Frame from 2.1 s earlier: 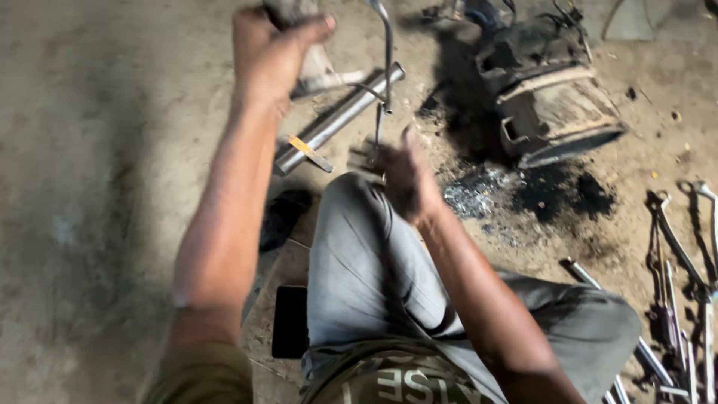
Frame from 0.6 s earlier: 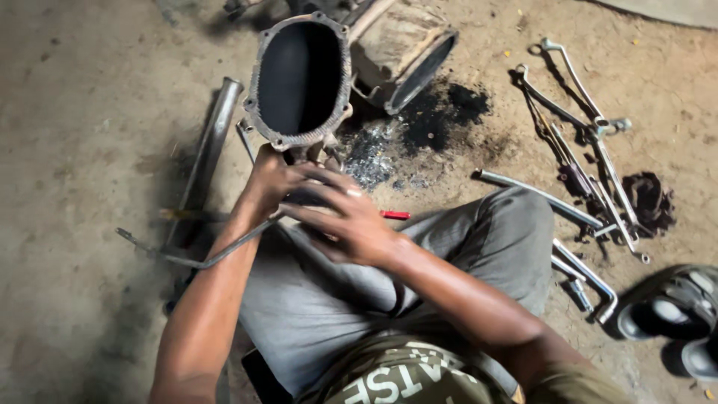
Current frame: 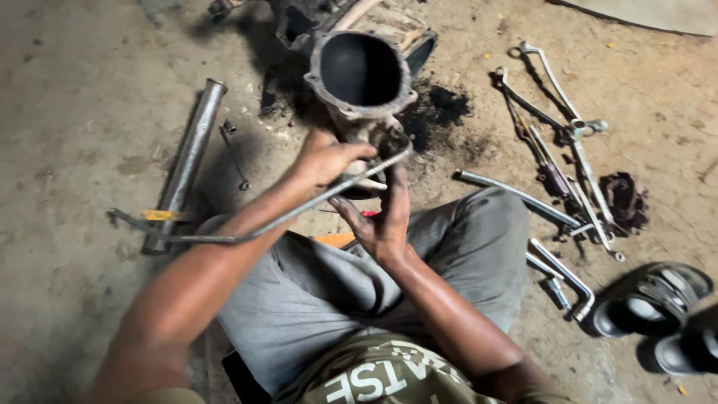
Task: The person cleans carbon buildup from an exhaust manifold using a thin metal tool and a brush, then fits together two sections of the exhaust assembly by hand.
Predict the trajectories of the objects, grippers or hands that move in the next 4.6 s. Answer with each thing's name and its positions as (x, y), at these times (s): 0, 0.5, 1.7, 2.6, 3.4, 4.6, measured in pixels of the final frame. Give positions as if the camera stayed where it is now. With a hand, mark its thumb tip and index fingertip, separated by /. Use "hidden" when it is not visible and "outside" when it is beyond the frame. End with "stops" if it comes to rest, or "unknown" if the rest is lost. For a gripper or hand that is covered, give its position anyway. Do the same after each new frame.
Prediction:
flanged exhaust end cone with thin bent tube: (359, 110) (345, 120) (398, 94) (412, 78) (404, 73) (396, 69)
left hand: (372, 151)/(369, 136) (354, 137)/(358, 144) (344, 159)/(383, 168) (359, 112)/(376, 126) (350, 108)/(369, 116) (356, 110)/(349, 118)
right hand: (336, 200)/(381, 154) (322, 198)/(349, 152) (453, 61)/(461, 14) (469, 38)/(464, 31) (431, 48)/(424, 52) (426, 43)/(420, 54)

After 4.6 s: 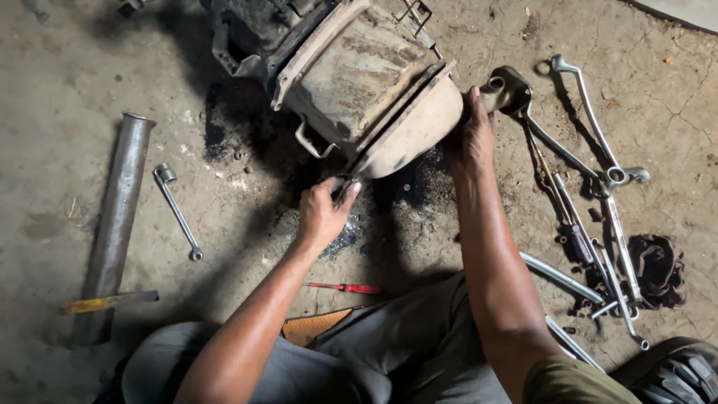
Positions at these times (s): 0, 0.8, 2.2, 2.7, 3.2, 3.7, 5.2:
right hand: (476, 88)/(463, 89) (474, 88)/(469, 85) (474, 92)/(472, 92) (472, 92)/(471, 93) (471, 92)/(476, 96) (477, 94)/(466, 91) (476, 95)/(460, 93)

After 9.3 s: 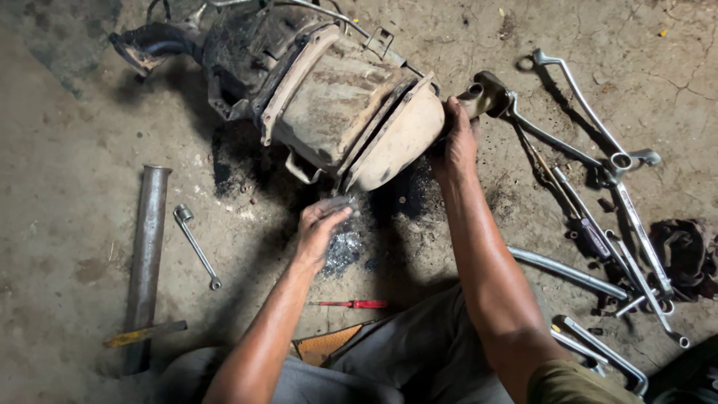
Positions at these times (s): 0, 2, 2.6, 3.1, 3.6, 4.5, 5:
flanged exhaust end cone with thin bent tube: (406, 132) (450, 106) (540, 177) (525, 188) (518, 182) (396, 121) (379, 117)
left hand: (347, 211)/(349, 202) outside outside outside outside unknown
right hand: (455, 102)/(456, 102) (498, 88)/(523, 71) (506, 118)/(550, 88) (582, 112)/(563, 97) (571, 255)/(651, 219) (359, 192)/(364, 176) (407, 141)/(409, 119)

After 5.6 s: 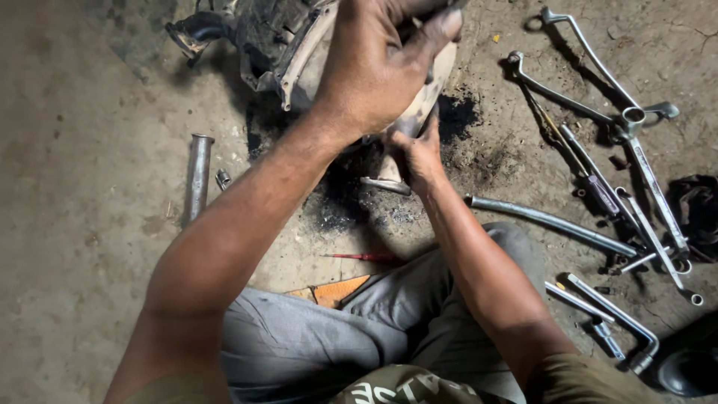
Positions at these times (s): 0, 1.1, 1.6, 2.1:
flanged exhaust end cone with thin bent tube: (417, 103) (407, 120) (420, 113) (420, 75)
left hand: (457, 19)/(460, 7) (421, 93)/(426, 57) (450, 79)/(459, 37) unknown
right hand: (389, 136)/(420, 95) (377, 165)/(408, 127) (381, 160)/(415, 124) (447, 119)/(462, 62)

